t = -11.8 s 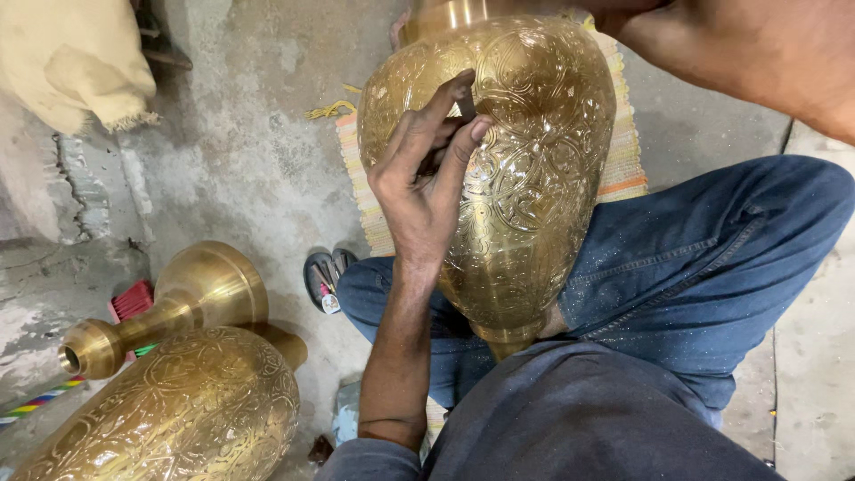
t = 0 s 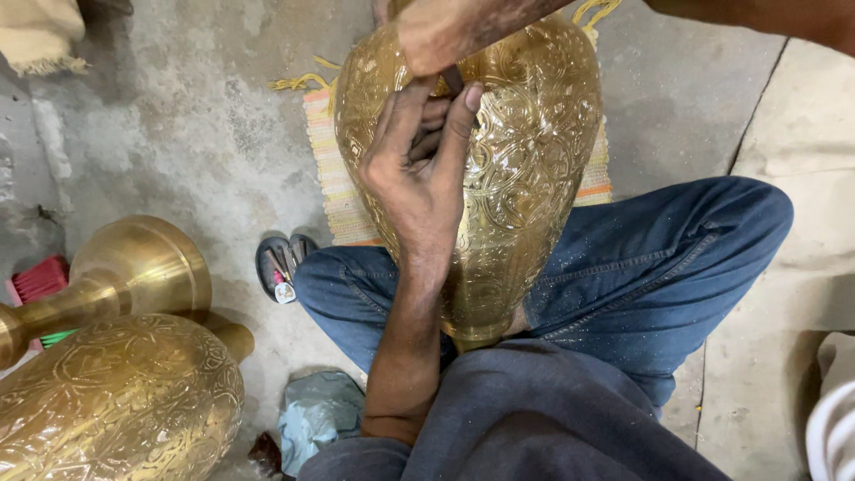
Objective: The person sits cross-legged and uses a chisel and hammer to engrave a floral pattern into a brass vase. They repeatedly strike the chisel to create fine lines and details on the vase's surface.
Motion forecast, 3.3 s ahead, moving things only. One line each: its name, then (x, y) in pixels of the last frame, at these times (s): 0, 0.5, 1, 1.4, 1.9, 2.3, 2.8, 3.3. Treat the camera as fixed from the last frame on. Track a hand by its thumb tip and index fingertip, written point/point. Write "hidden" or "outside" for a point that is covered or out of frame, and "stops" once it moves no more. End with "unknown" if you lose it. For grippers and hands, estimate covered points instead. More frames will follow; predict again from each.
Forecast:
small steel chisel: (453, 80) (450, 84) (299, 184) (328, 235) (353, 216) (323, 123) (329, 122) (335, 121)
wooden stick hammer: hidden hidden (670, 26) (577, 120) (576, 133) (592, 183) stops
left hand: (472, 98)/(440, 63) (466, 100)/(434, 61) (311, 188)/(278, 169) (334, 231)/(306, 216) (361, 216)/(338, 200) (312, 112)/(316, 90) (358, 95)/(371, 68) (336, 114)/(348, 106)

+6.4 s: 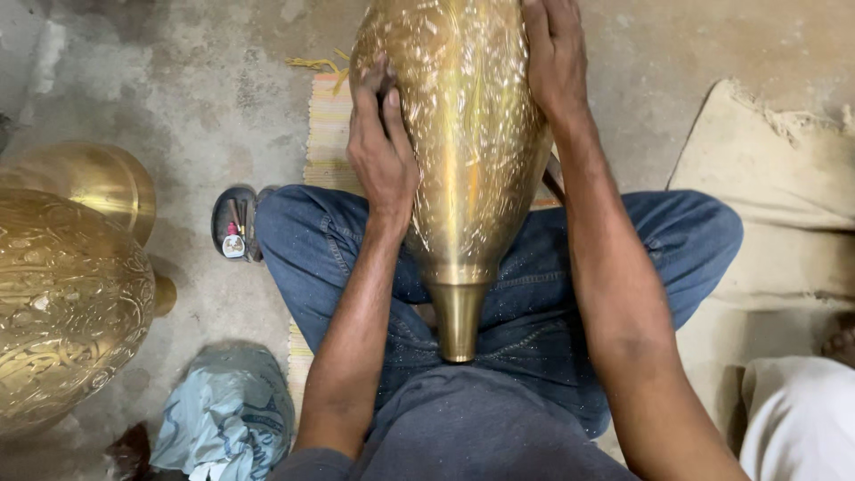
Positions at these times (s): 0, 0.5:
small steel chisel: (383, 83) (353, 107)
left hand: (386, 84)/(375, 51) (361, 115)/(359, 107)
right hand: outside (511, 26)/outside

